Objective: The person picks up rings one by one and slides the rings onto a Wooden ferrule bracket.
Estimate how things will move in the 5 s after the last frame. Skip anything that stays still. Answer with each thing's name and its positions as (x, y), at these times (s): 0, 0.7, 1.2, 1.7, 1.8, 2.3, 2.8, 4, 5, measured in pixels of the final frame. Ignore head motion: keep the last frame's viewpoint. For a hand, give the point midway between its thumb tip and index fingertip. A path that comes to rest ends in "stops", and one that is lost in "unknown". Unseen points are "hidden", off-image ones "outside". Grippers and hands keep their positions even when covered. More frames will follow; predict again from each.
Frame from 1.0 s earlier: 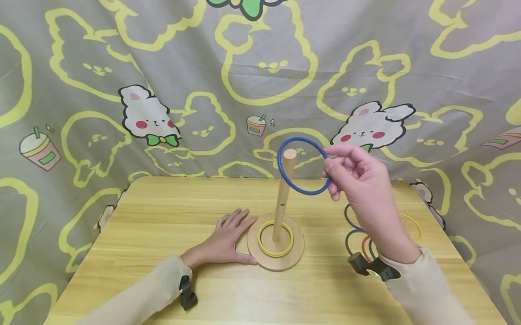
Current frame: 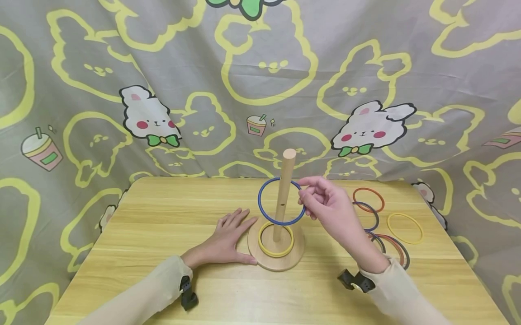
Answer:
blue plastic ring: (282, 201) (277, 223) (277, 230) (276, 236) stops
right hand: (298, 191) (293, 214) (291, 223) (290, 230) (290, 229) (291, 229) (301, 227) (350, 221) (388, 238)

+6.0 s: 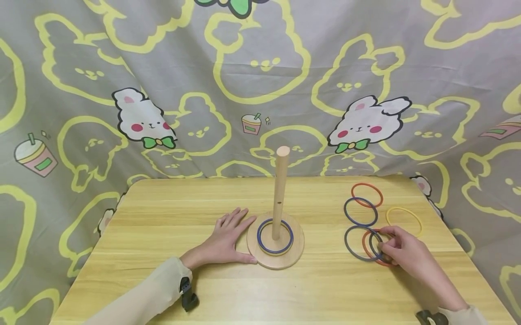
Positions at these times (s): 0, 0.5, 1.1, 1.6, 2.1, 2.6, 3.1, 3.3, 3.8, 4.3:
blue plastic ring: (364, 244) (366, 243) (364, 237) (359, 225) (353, 204) (339, 178) (331, 163) (322, 157) (291, 161) (282, 175)
right hand: (381, 240) (383, 237) (380, 230) (376, 219) (372, 199) (362, 173) (357, 157) (348, 150) (316, 153) (304, 167)

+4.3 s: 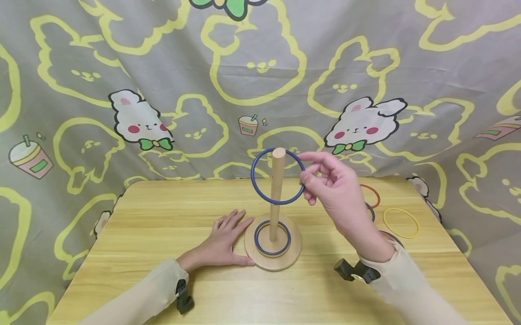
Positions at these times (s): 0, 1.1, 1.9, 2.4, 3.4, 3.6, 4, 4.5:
blue plastic ring: (278, 176) (273, 212) (271, 232) (272, 235) stops
right hand: (300, 168) (291, 207) (285, 225) (285, 227) (286, 228) (288, 225) (302, 218) (333, 214)

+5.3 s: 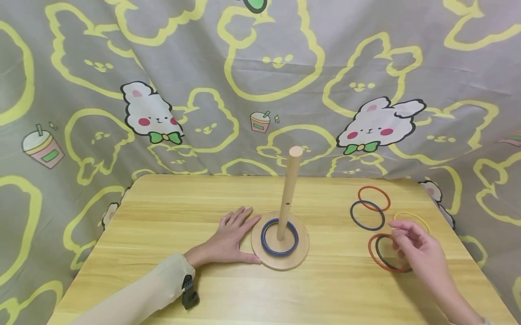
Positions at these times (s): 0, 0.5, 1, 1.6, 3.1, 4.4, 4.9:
red plastic ring: (389, 253) (389, 253) (389, 253) (388, 253) (382, 232) (355, 181) (324, 163)
right hand: (393, 230) (410, 247) (408, 252) (407, 252) (401, 229) (380, 177) (352, 158)

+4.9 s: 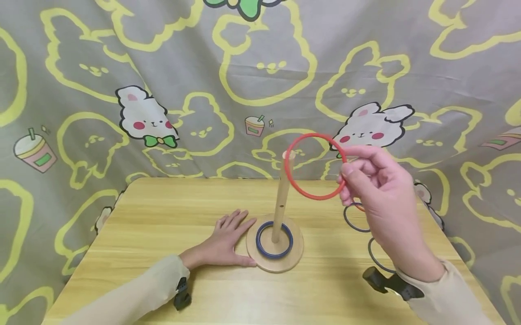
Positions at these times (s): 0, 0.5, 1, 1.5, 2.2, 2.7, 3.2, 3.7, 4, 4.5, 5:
red plastic ring: (316, 166) (286, 174) (277, 199) (276, 219) (274, 237) stops
right hand: (343, 161) (311, 165) (295, 191) (292, 212) (287, 229) (286, 229) (286, 231) (289, 231) (298, 232) (324, 224) (358, 228)

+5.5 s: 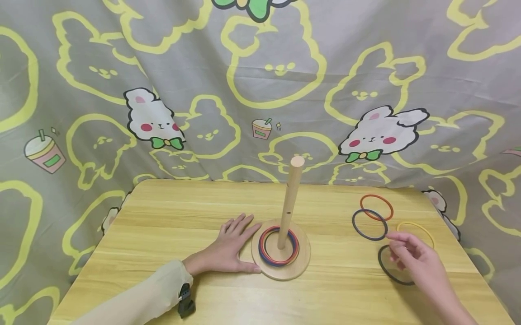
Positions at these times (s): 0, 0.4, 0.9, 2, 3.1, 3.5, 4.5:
blue plastic ring: (399, 265) (399, 265) (399, 265) hidden (374, 256) (367, 233) (343, 179)
right hand: (390, 241) (409, 253) (414, 262) unknown

